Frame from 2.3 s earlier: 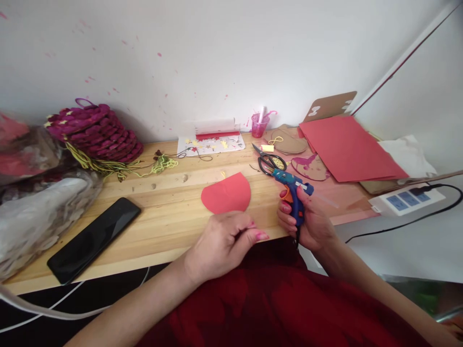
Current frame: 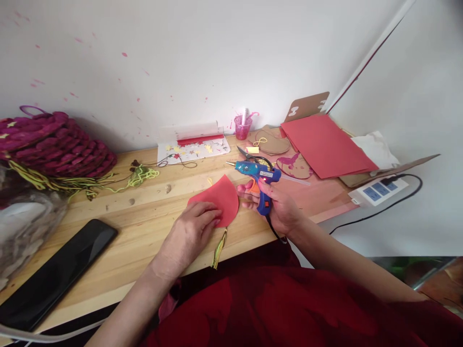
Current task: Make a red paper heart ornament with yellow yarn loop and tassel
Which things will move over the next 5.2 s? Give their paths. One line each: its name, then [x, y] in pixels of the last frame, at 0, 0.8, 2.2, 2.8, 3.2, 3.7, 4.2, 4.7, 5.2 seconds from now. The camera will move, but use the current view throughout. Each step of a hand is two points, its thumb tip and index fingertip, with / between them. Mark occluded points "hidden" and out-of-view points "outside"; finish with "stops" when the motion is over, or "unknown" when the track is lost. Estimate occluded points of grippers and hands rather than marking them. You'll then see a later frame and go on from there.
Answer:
blue hot glue gun: [261, 176] [259, 175] [253, 182] [250, 173] [260, 181] [258, 183] [254, 191] [246, 198] [242, 195]
rounded red paper cutout: [218, 200] [220, 200] [215, 205] [214, 212] [217, 215] [216, 218] [213, 221] stops
cardboard base with yellow yarn loop and tassel: [221, 241] [221, 241] [225, 237] [216, 252] [226, 216] stops
left hand: [215, 218]/[223, 216] [216, 215]/[226, 190] [206, 221]/[207, 186] [210, 224]/[208, 192] [211, 227]/[213, 196] [204, 217]/[215, 194] [199, 214]/[210, 212] [194, 214]/[207, 211] [196, 215]/[209, 209]
right hand: [255, 179]/[250, 184] [252, 177]/[251, 181] [244, 186]/[243, 192] [240, 177]/[240, 181] [252, 183]/[248, 190] [250, 187]/[244, 191] [245, 197]/[243, 206] [242, 208]/[248, 218] [239, 205]/[247, 214]

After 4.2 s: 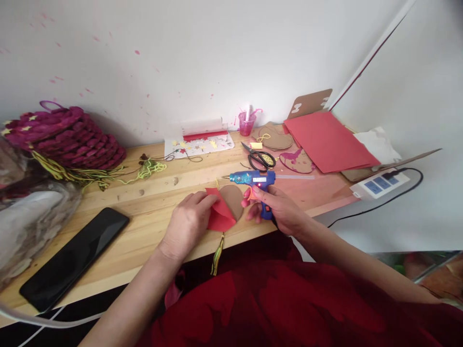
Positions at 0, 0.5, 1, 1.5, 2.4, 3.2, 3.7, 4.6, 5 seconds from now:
blue hot glue gun: [258, 181] [250, 189] [247, 186] [245, 187] [255, 201] [265, 190] [249, 181] [268, 200] [284, 194]
rounded red paper cutout: [218, 211] [216, 211] [217, 211] [218, 211] [218, 211] [218, 211] [218, 211] [225, 205] [226, 205]
left hand: [206, 204]/[216, 203] [201, 204]/[213, 202] [203, 204]/[215, 199] [202, 205]/[216, 196] [203, 206]/[214, 201] [203, 208]/[213, 203] [204, 208]/[213, 204] [218, 216]/[228, 202] [226, 223]/[229, 199]
right hand: [250, 187]/[248, 196] [247, 198]/[252, 208] [244, 195]/[252, 205] [243, 195]/[255, 204] [254, 211]/[268, 219] [263, 199]/[270, 209] [247, 182]/[251, 196] [265, 206]/[275, 217] [285, 195]/[283, 211]

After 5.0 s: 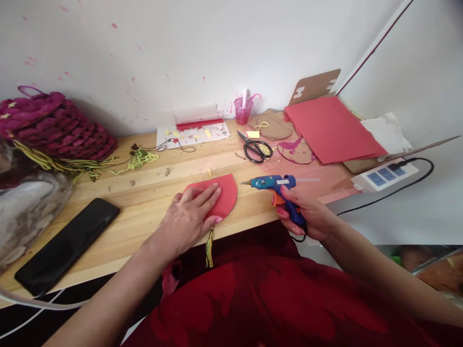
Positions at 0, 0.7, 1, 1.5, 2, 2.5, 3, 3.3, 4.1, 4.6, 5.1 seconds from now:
blue hot glue gun: [278, 185] [278, 184] [278, 184] [293, 181] [293, 182] [287, 175] [262, 169] [261, 166] [251, 176] [247, 174] [245, 173]
left hand: [218, 214]/[221, 190] [222, 236]/[226, 202] [220, 228]/[226, 198] [243, 193]/[234, 166] [242, 187]/[231, 162] [240, 199]/[228, 171] [216, 199]/[229, 189] [222, 194]/[235, 185] [209, 193]/[218, 191] [209, 195]/[215, 194] [209, 195]/[213, 195]
right hand: [278, 186]/[276, 202] [278, 184]/[276, 200] [280, 184]/[277, 200] [296, 181]/[287, 196] [296, 180]/[288, 196] [287, 171]/[280, 188] [261, 170]/[250, 169] [261, 168]/[246, 173] [248, 184]/[253, 195] [244, 181]/[250, 193] [243, 182]/[249, 191]

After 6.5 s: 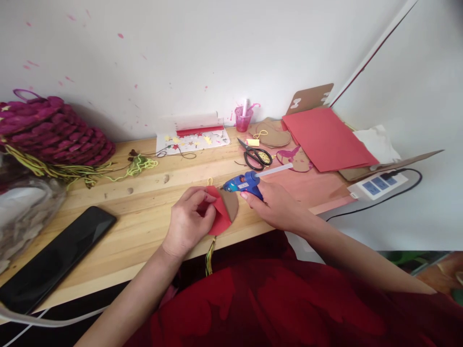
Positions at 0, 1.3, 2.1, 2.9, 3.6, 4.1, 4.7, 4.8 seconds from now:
blue hot glue gun: [245, 183] [250, 189] [260, 206] [263, 204] [277, 183] stops
left hand: [210, 205]/[214, 202] [211, 204]/[214, 203] [211, 204]/[215, 201] [216, 207]/[219, 188] [226, 214]/[230, 197] [225, 213]/[228, 191] [227, 222]/[228, 199] [226, 224]/[229, 202]
right hand: [245, 193]/[251, 198] [250, 197]/[260, 211] [260, 216]/[270, 225] [265, 213]/[272, 220] [277, 182]/[271, 196] stops

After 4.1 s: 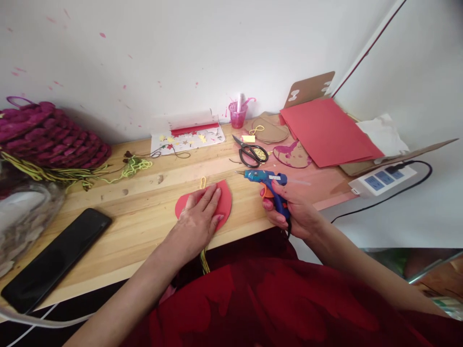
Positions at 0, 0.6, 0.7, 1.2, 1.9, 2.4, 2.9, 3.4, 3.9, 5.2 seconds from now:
blue hot glue gun: [268, 180] [268, 180] [269, 179] [269, 180] [263, 176] [256, 175] [254, 174] [252, 174] [246, 182] [244, 180]
left hand: [219, 213]/[221, 191] [221, 222]/[222, 199] [220, 224]/[223, 201] [217, 235]/[229, 211] [218, 241]/[229, 221] [220, 222]/[221, 196] [221, 221]/[221, 193] [216, 202]/[224, 197] [211, 201]/[219, 199] [213, 202]/[220, 198]
right hand: [270, 180]/[265, 195] [272, 179]/[266, 194] [272, 179]/[266, 193] [271, 181]/[266, 194] [261, 178]/[256, 185] [251, 178]/[244, 178] [251, 177]/[244, 180] [249, 177]/[241, 181] [245, 190]/[251, 201] [243, 190]/[250, 199]

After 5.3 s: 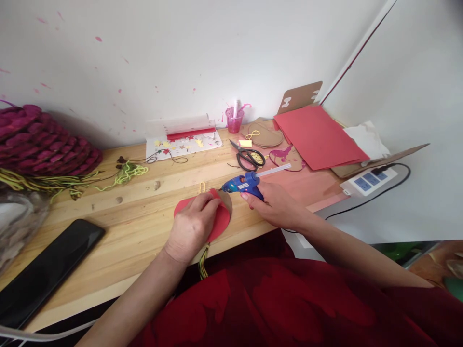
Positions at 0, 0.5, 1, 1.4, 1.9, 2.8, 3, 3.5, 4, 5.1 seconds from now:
blue hot glue gun: [244, 184] [249, 188] [252, 191] [255, 196] [257, 198] [257, 210] [257, 210] [246, 194] [258, 193] [276, 189]
left hand: [213, 207]/[220, 203] [213, 207]/[220, 203] [213, 206]/[219, 202] [213, 207]/[219, 203] [212, 206]/[219, 201] [211, 206]/[219, 201] [211, 206]/[218, 202] [211, 205]/[217, 201] [216, 210]/[221, 204] [222, 214]/[225, 192]
right hand: [244, 194]/[251, 202] [249, 198]/[256, 204] [253, 200]/[261, 206] [255, 207]/[263, 212] [258, 209]/[266, 214] [257, 222]/[268, 228] [257, 222]/[266, 226] [246, 204]/[251, 207] [258, 201]/[265, 209] [279, 191]/[271, 204]

